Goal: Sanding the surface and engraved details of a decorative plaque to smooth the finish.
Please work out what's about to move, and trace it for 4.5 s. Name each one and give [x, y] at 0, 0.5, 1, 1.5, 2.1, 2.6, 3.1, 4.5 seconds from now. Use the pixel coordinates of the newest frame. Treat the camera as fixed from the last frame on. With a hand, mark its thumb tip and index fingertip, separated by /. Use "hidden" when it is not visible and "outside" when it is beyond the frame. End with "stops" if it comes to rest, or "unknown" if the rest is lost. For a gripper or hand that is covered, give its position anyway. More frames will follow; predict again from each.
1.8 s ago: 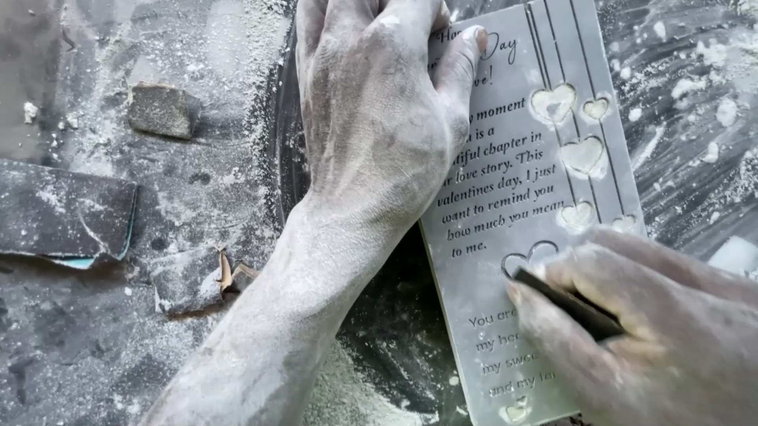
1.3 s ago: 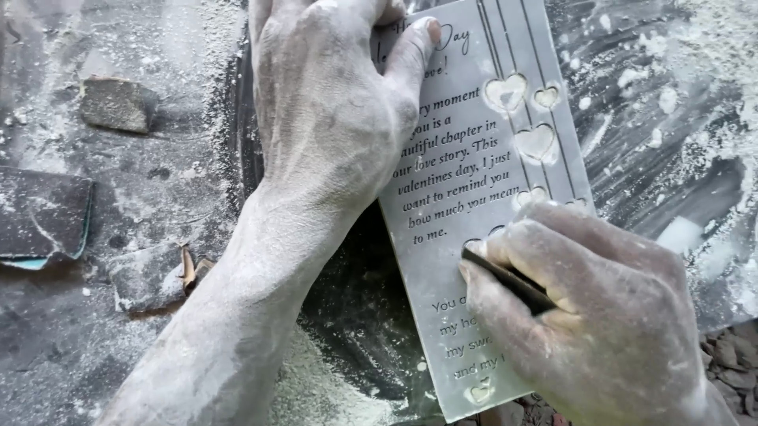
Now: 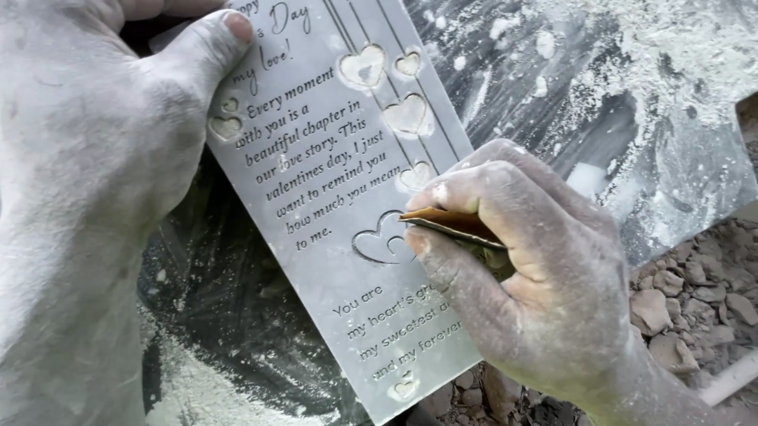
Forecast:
small folded black sandpaper: [456, 227] [483, 224] [463, 245] [433, 245] [398, 239] [377, 244] [408, 209] [376, 243]
right hand: [408, 236]/[424, 214] [438, 213]/[449, 205] [412, 241]/[420, 224] [386, 256]/[390, 229] [357, 235]/[384, 243] [361, 226]/[381, 242] [404, 224]/[385, 209] [362, 246]/[356, 235]

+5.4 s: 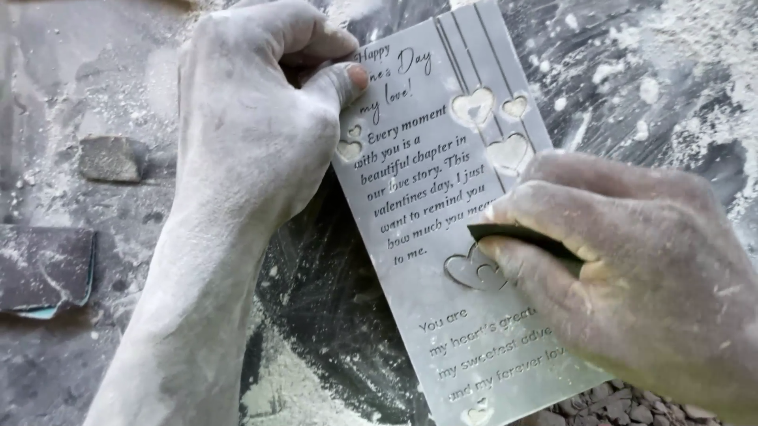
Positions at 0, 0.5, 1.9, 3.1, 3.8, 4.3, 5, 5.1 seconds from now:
engraved grey Valentine's plaque: [450, 207] [453, 213] [445, 207] [435, 209] [406, 207] stops
small folded black sandpaper: [523, 238] [540, 263] [537, 270] [525, 257] [525, 265] [503, 235] [572, 201] [721, 221]
left hand: [365, 71]/[368, 76] [362, 79]/[357, 72] [348, 71]/[355, 67] [358, 73]/[354, 57] [334, 70]/[336, 56] [344, 70]/[344, 55] stops
right hand: [483, 245]/[498, 232] [501, 251]/[519, 267] [490, 255]/[503, 279] [508, 226]/[522, 264] [520, 248]/[517, 240] [516, 234]/[537, 273] [526, 237]/[531, 273] [607, 308]/[622, 325]

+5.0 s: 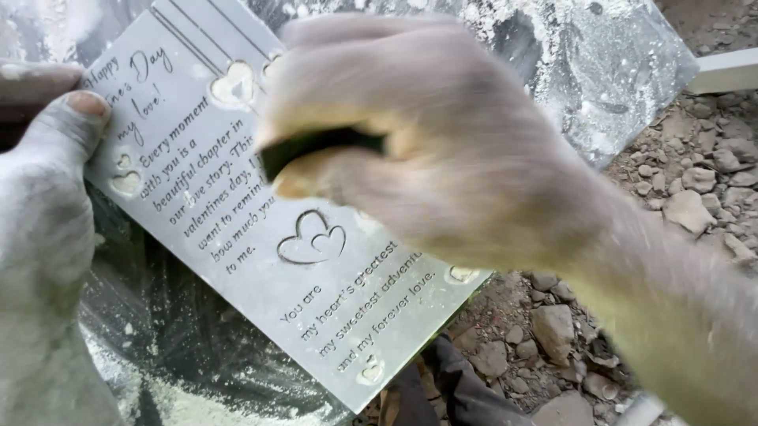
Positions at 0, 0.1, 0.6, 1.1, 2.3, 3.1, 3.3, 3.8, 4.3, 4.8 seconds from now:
engraved grey Valentine's plaque: [261, 195] [253, 196] [264, 194] [281, 195] [290, 195] [265, 229] stops
small folded black sandpaper: [317, 143] [424, 109] [554, 233] [500, 210] [412, 174] [273, 200] [352, 183] [320, 221] [331, 290] [339, 227]
left hand: [84, 91]/[77, 77] [73, 97]/[66, 81] [121, 90]/[70, 88] [114, 89]/[66, 86] [110, 91]/[64, 97] [256, 223]/[260, 131] [260, 217]/[270, 186] [282, 280]/[298, 233] [339, 253]/[325, 252] [217, 293]/[330, 191]
right hand: [299, 196]/[300, 233] [367, 238]/[377, 251] [520, 257]/[513, 221] [468, 225]/[473, 200] [379, 211]/[406, 226] unknown

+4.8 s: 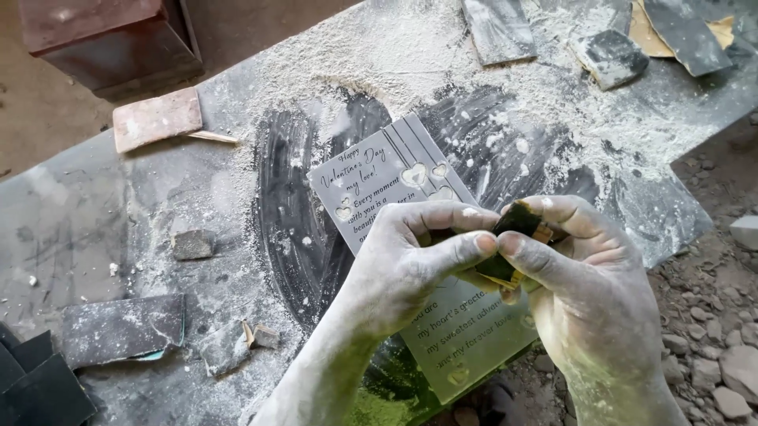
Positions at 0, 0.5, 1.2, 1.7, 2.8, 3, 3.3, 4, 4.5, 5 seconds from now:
small folded black sandpaper: [509, 243] [491, 233] [532, 252] [522, 238] [497, 220] [502, 220] [479, 216] [484, 227] [473, 230] [467, 231]
left hand: [494, 243]/[509, 226] [483, 234]/[491, 231] [405, 208]/[395, 176] [406, 203]/[398, 178] [478, 239]/[473, 235] [482, 244]/[477, 232] [462, 237]/[459, 234] [463, 234]/[455, 217] [453, 226]/[451, 226] [462, 228]/[457, 240]
right hand: [513, 241]/[518, 209] [495, 233]/[489, 206] [523, 258]/[510, 258] [508, 250]/[502, 242] [496, 234]/[499, 223] [493, 227]/[490, 213] [483, 250]/[490, 208] [453, 240]/[475, 209] [473, 249]/[473, 224] [455, 246]/[471, 232]

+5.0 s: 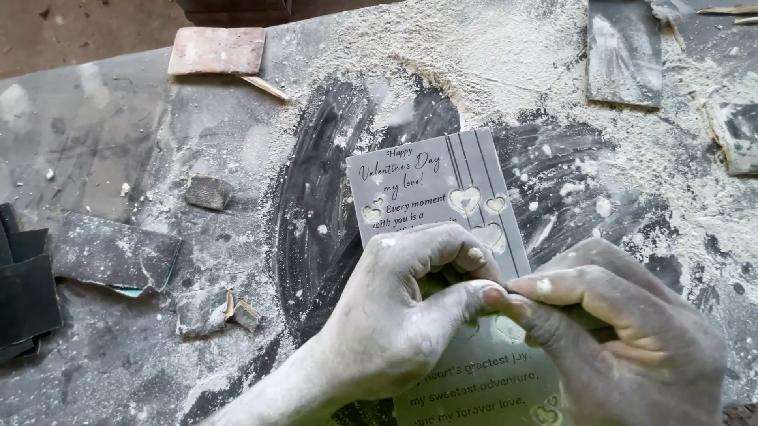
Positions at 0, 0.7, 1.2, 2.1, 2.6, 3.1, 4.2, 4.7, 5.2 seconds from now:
small folded black sandpaper: [509, 291] [507, 323] [534, 308] [520, 316] [520, 314] [519, 317] [539, 323] [517, 315] [517, 330]
left hand: [504, 287]/[493, 299] [503, 284]/[494, 304] [438, 218]/[438, 155] [444, 218]/[441, 161] stops
right hand: [487, 302]/[512, 292] [502, 334]/[508, 301] [539, 334]/[544, 321] [530, 322]/[526, 311] [525, 324]/[517, 306] [524, 323]/[515, 307] [533, 328]/[531, 301] [515, 318]/[506, 301] [539, 331]/[507, 333]

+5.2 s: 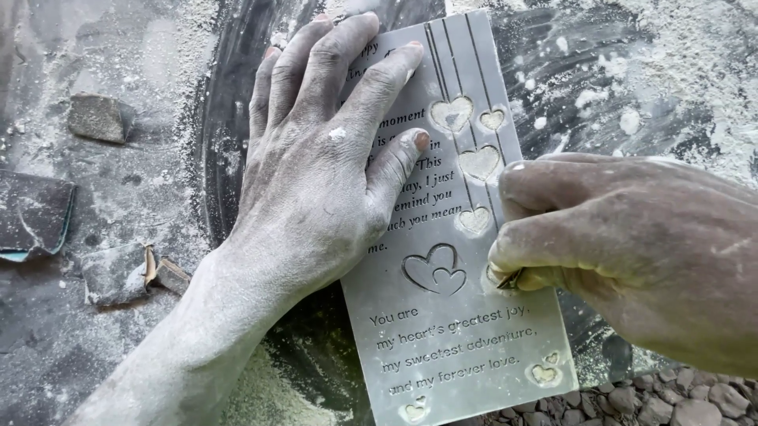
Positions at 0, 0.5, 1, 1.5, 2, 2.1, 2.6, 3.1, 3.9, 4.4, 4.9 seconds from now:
engraved grey Valentine's plaque: [432, 213] [433, 215] [433, 216] [433, 217] [433, 219] [432, 218] [433, 216] [431, 218] [432, 218] [431, 233] [462, 250]
small folded black sandpaper: [509, 280] [512, 266] [490, 290] [533, 273] [521, 277] [510, 286] [515, 284] [515, 285] [526, 283] [603, 285] [509, 306]
left hand: [423, 140]/[413, 56] [418, 138]/[415, 55] [418, 140]/[415, 56] [420, 140]/[416, 54] [418, 140]/[413, 55] [417, 142]/[413, 56] [417, 139]/[410, 51] [416, 141]/[412, 54] [418, 143]/[412, 55] [447, 162]/[443, 67] [531, 318]/[501, 320]
right hand: [537, 280]/[498, 284] [556, 259]/[495, 276] [518, 284]/[492, 305] [543, 282]/[554, 308] [526, 277]/[535, 264] [500, 308]/[508, 258] [503, 309]/[510, 284] [499, 306]/[514, 291] [503, 310]/[525, 282] [589, 308]/[570, 272] [550, 324]/[544, 303]

